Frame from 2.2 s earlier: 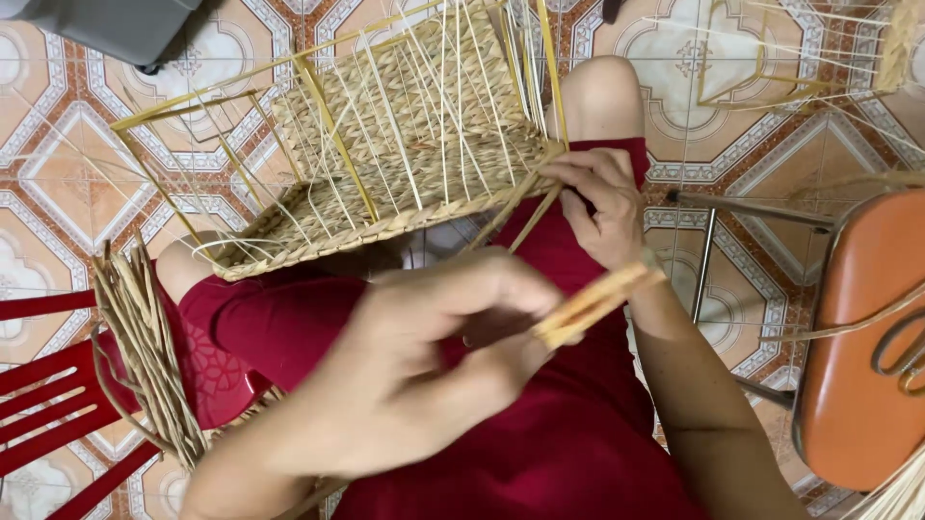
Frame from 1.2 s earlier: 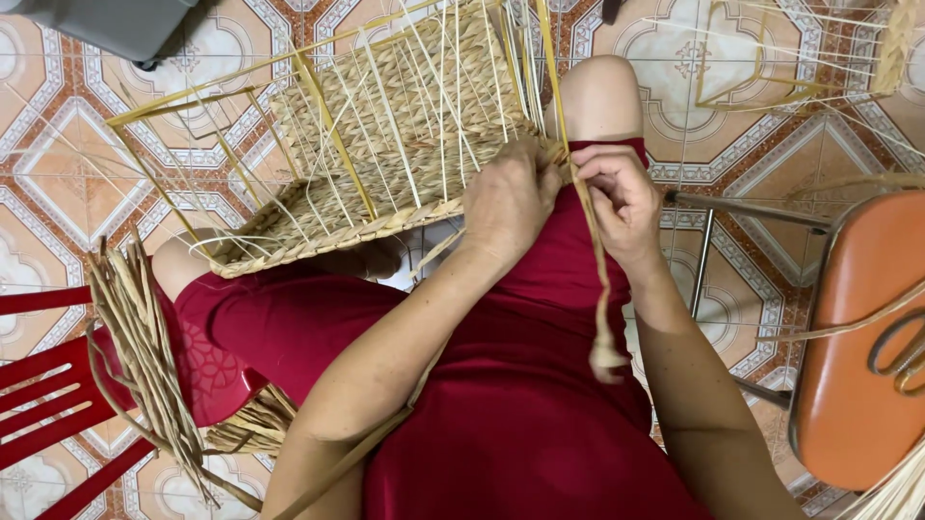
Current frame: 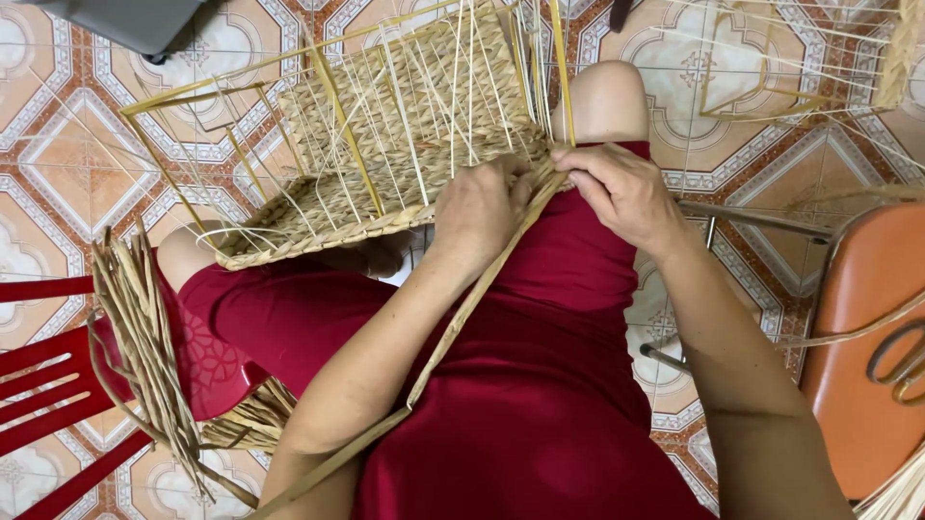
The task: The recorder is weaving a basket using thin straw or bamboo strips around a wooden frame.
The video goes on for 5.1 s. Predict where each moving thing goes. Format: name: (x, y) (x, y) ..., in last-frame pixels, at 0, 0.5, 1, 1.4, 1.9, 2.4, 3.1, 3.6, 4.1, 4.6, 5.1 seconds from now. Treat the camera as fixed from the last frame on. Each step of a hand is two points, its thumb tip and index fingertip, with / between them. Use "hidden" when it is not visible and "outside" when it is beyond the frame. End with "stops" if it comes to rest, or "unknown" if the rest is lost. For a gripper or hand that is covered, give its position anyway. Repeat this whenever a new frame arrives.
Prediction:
woven basket with yellow frame: (384, 142) (387, 141) (384, 147) (385, 146) (372, 145) (369, 147) (378, 163) (379, 156) (373, 157) (365, 158) (365, 158)
long tan straw strand: (410, 404) (418, 411) (416, 416) (418, 416) (412, 415) (411, 416) (453, 340) (447, 338) (445, 339) (419, 408) (419, 408)
short tan straw strand: (532, 195) (479, 303) (517, 242) (538, 164) (514, 177) (516, 182) hidden hidden hidden hidden hidden
left hand: (527, 178)/(521, 175) (541, 184)/(534, 182) (550, 173)/(536, 161) (561, 187)/(556, 176) (502, 185)/(484, 176) (493, 191)/(483, 192) (523, 193)/(521, 181) (520, 197)/(520, 181) (515, 195)/(518, 176) (509, 157)/(488, 93) (439, 139)/(455, 106)
right hand: (567, 178)/(560, 159) (565, 179)/(552, 164) (564, 165)/(556, 154) (558, 158)/(551, 149) (534, 178)/(530, 158) (543, 157)/(549, 156) (576, 162)/(579, 143) outside unknown

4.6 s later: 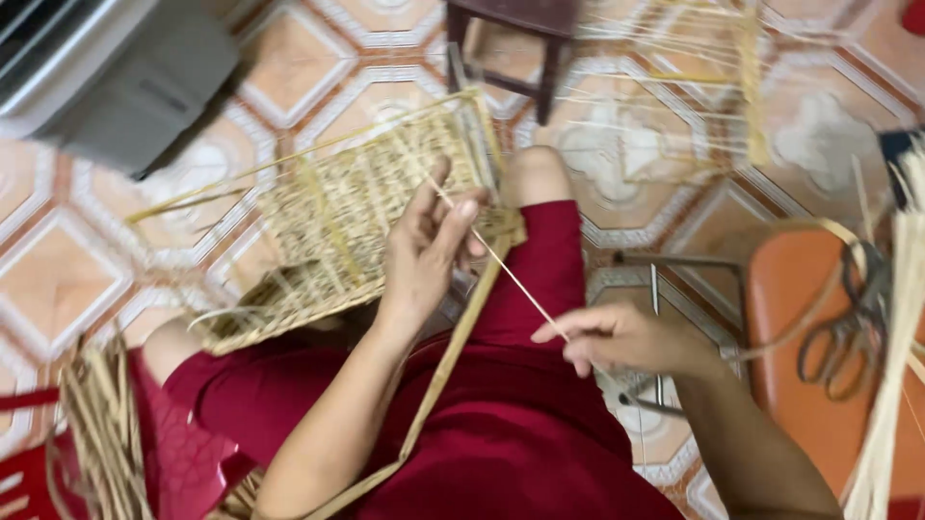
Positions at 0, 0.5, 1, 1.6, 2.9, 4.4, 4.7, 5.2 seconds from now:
woven basket with yellow frame: (354, 228) (354, 228) (354, 228) (350, 211) (365, 214) (359, 207) (366, 206) (367, 208)
long tan straw strand: (408, 448) (408, 448) (408, 448) (408, 433) (418, 444) (403, 440) (396, 432) (403, 440)
thin white reed strip: (506, 270) (503, 280) (487, 282) (460, 183) (556, 141) (489, 166) stops
left hand: (466, 208)/(446, 162) (410, 200)/(422, 175) (467, 233)/(483, 210) (465, 226)/(475, 237) (486, 239)/(475, 229) (488, 250)/(488, 208) (485, 245)/(488, 223) (496, 247)/(494, 218)
right hand: (575, 346)/(545, 328) (521, 283)/(498, 267) (495, 211)/(479, 181) (466, 216)/(456, 203) (554, 146)/(548, 139) (503, 174)/(493, 170) (521, 194)/(507, 189) (512, 205)/(507, 187)

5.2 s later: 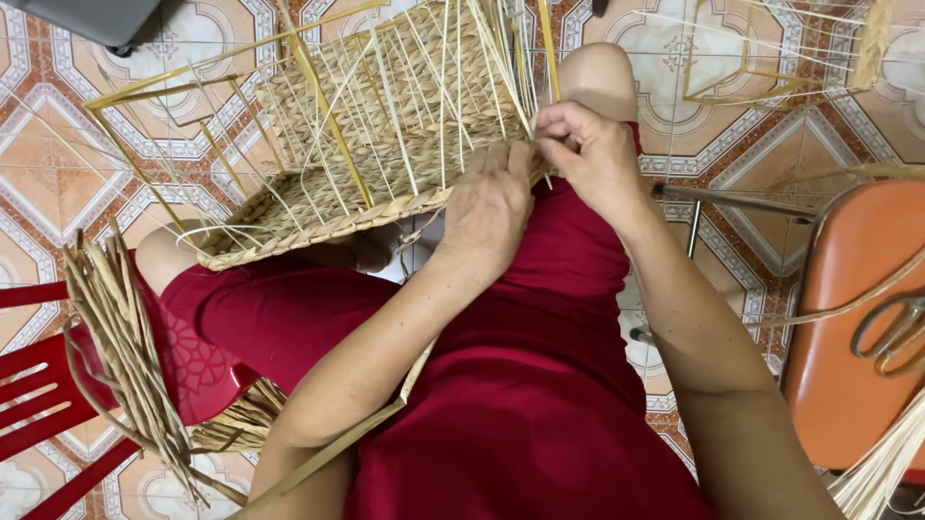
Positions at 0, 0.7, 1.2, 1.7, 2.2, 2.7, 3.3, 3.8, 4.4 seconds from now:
long tan straw strand: (403, 397) (366, 362) (508, 54) (264, 187) (331, 303) (306, 270) (306, 286) (313, 276) (402, 194)
short tan straw strand: (416, 231) (482, 239) (505, 236) (505, 235) (510, 239) (492, 172) (506, 60) (465, 215) (419, 208)
left hand: (518, 194)/(520, 159) (500, 157)/(501, 162) (524, 138)/(519, 161) (455, 176)/(455, 146) (471, 188)/(455, 179) (479, 177)/(466, 178) (502, 177)/(498, 167) (439, 187)/(437, 174) (373, 208)/(366, 189)
right hand: (541, 142)/(538, 119) (515, 167)/(507, 144) (534, 142)/(531, 134) (512, 156)/(509, 145) (514, 142)/(518, 136) (502, 169)/(494, 151) (511, 145)/(508, 136) (500, 149)/(500, 143) (472, 189)/(466, 167)

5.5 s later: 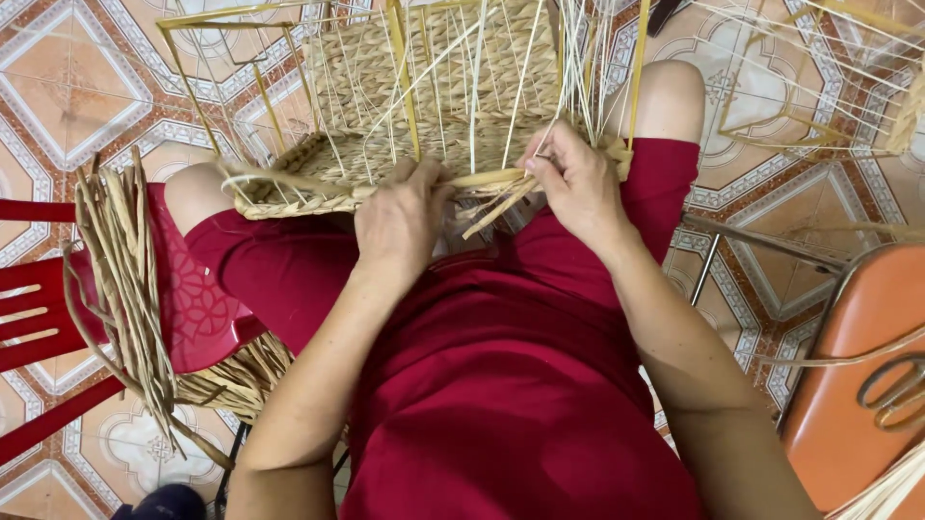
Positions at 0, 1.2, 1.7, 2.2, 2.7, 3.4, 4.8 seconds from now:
woven basket with yellow frame: (434, 98) (426, 97) (422, 98) (419, 98) (430, 120) (429, 119) (428, 104)
long tan straw strand: (318, 185) (326, 273) (334, 315) (408, 267) (408, 267) (408, 267) (312, 325)
tan straw strand: hidden hidden hidden hidden hidden (184, 233) (307, 283)
left hand: (453, 181)/(439, 170) (519, 180)/(521, 175) (465, 180)/(458, 174) (221, 215)/(214, 198) (86, 299)/(75, 291) (175, 292)/(176, 292) (480, 191)/(487, 164)
right hand: (531, 163)/(530, 155) (525, 153)/(519, 144) (513, 159)/(507, 145) (690, 115)/(691, 93) (662, 126)/(656, 102) (665, 127)/(670, 80) (573, 151)/(571, 122)

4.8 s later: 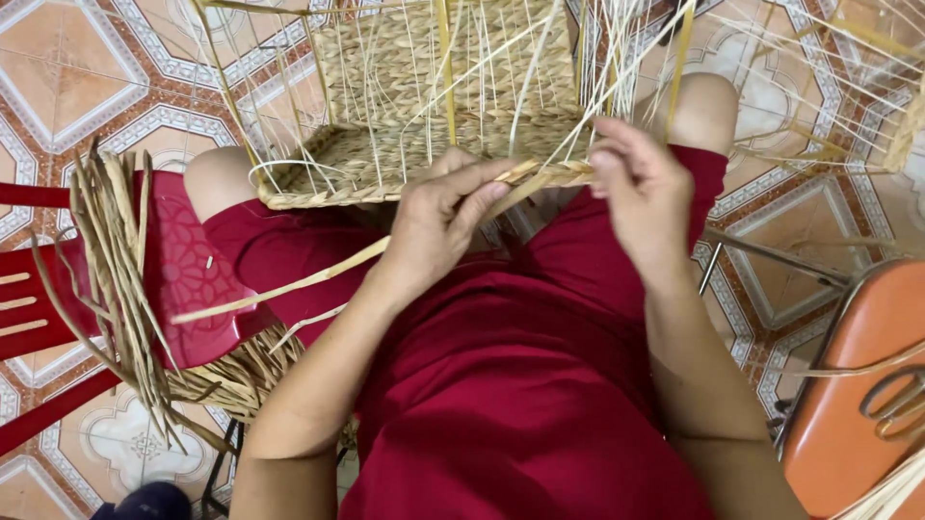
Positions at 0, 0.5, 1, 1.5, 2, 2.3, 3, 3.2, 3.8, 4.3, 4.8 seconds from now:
long tan straw strand: (321, 318) (324, 310) (337, 308) (311, 203) (517, 93) (538, 141) (318, 210) (322, 211) (307, 223) (396, 125) (430, 192)
tan straw strand: (325, 274) (330, 230) (326, 237) (303, 239) (289, 284) (590, 275) (435, 245) (335, 307) (378, 111) (326, 259) (293, 293)
left hand: (506, 189)/(515, 162) (533, 177)/(533, 158) (527, 184)/(520, 162) (490, 185)/(498, 158) (508, 149)/(515, 146) (531, 188)/(536, 174) (439, 190)/(430, 186) (481, 201)/(478, 155) (471, 156)/(464, 157) (481, 167)/(490, 163) (418, 191)/(405, 180)
right hand: (598, 153)/(599, 125) (570, 180)/(578, 176) (550, 157)/(556, 155) (552, 147)/(551, 147) (534, 152)/(533, 145) (542, 141)/(527, 146) (517, 153)/(520, 144) (520, 145)/(519, 126) (492, 155)/(493, 149) (491, 158)/(485, 152) (490, 145)/(492, 140)

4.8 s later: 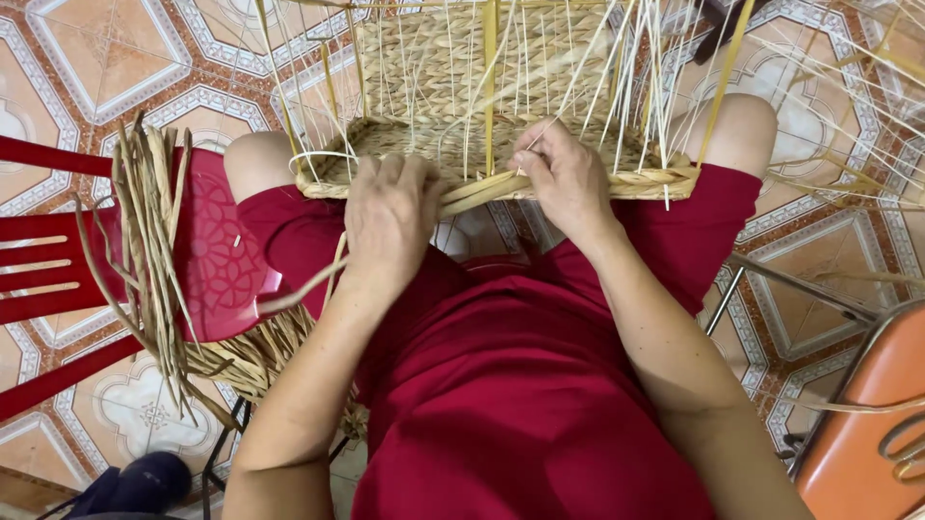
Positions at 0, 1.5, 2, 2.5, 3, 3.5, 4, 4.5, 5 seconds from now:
long tan straw strand: (455, 194) (482, 67) (411, 195) (414, 187) (286, 215) (272, 223) (291, 216) (396, 157) (516, 79)
tan straw strand: (318, 280) (314, 273) (433, 221) (225, 294) (455, 65) (449, 196) (309, 222) (259, 214) (291, 240)
left hand: (448, 191)/(437, 179) (479, 125)/(470, 110) (380, 210)/(379, 202) (395, 210)/(383, 188) (472, 152)/(485, 154) (447, 215)/(447, 182) (440, 236)/(438, 169) (434, 201)/(408, 182) (451, 154)/(454, 160)
right hand: (521, 152)/(524, 147) (500, 159)/(493, 162) (537, 138)/(523, 120) (479, 193)/(471, 162) (496, 157)/(490, 152) (480, 167)/(464, 165) (478, 155)/(481, 140) (457, 170)/(461, 163) (477, 160)/(474, 150)

